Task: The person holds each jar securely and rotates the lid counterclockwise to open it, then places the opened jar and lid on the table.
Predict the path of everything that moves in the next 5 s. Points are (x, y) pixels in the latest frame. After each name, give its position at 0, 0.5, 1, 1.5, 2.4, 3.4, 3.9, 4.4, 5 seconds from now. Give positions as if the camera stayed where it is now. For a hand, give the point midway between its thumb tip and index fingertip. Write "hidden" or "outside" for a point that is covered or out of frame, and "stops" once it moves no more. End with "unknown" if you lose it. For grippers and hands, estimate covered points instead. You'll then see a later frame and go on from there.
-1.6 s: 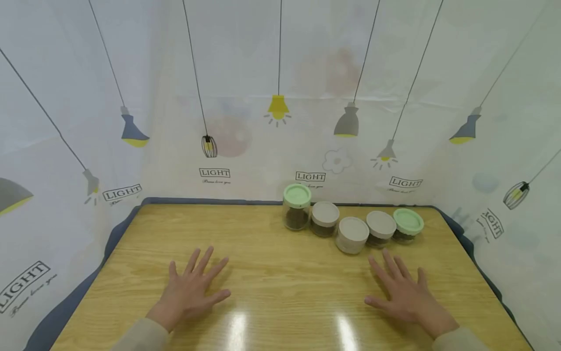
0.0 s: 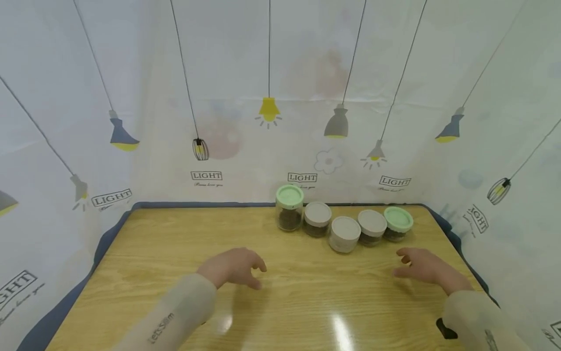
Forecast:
short glass jar of coffee beans: (394, 234) (394, 234) (394, 234) (396, 233) (398, 236) (386, 245) (345, 254) (313, 271) (292, 288)
green jar lid: (398, 218) (398, 218) (398, 218) (398, 218) (401, 221) (390, 227) (348, 235) (314, 252) (292, 267)
left hand: (265, 274) (277, 278) (282, 283) (281, 286) (281, 287) (283, 277) (306, 244) (309, 246) (293, 259)
right hand: (389, 257) (395, 243) (396, 232) (387, 224) (389, 225) (382, 230) (343, 238) (311, 253) (289, 271)

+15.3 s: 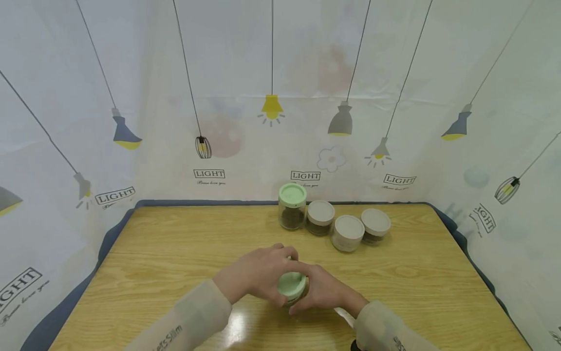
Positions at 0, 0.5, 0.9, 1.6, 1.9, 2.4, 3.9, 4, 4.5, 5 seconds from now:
short glass jar of coffee beans: (291, 298) (291, 294) (294, 288) (284, 276) (275, 270) (254, 269) (222, 267) (217, 268) (199, 271) (193, 272)
green jar lid: (291, 283) (291, 273) (280, 271) (241, 283) (220, 288) (198, 301) (175, 316) stops
left hand: (296, 281) (296, 273) (287, 270) (252, 280) (235, 280) (206, 290) (187, 308) (184, 306) (178, 304) (178, 301)
right hand: (285, 284) (286, 285) (288, 280) (282, 268) (273, 262) (253, 263) (223, 263) (220, 263) (201, 269) (196, 268)

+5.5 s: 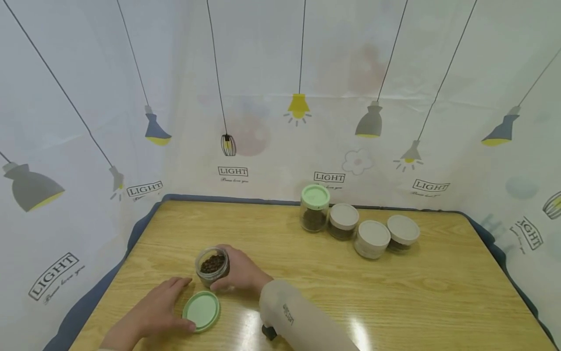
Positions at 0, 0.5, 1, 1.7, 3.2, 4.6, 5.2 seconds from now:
left hand: (200, 295) (200, 291) (195, 275) (238, 251) (309, 270) (317, 283) (322, 278)
right hand: (216, 262) (223, 259) (260, 249) (293, 251) (390, 267) (393, 231) (403, 230)

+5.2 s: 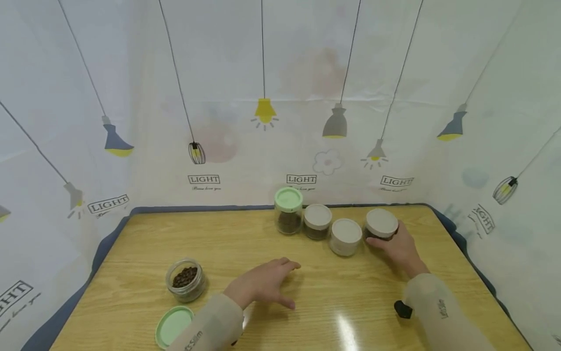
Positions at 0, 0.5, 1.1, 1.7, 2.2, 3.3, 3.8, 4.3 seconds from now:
short glass jar with dark contents: (379, 239) (383, 232) (349, 234) (314, 258) (295, 282) (296, 295) (298, 294) (296, 298)
white jar lid: (381, 221) (388, 214) (352, 216) (315, 238) (294, 264) (291, 281) (292, 276) (292, 284)
left hand: (298, 280) (301, 276) (299, 268) (290, 255) (295, 262) (300, 280) (300, 273) (302, 280)
right hand: (374, 225) (380, 218) (345, 221) (311, 243) (292, 263) (285, 279) (286, 274) (286, 279)

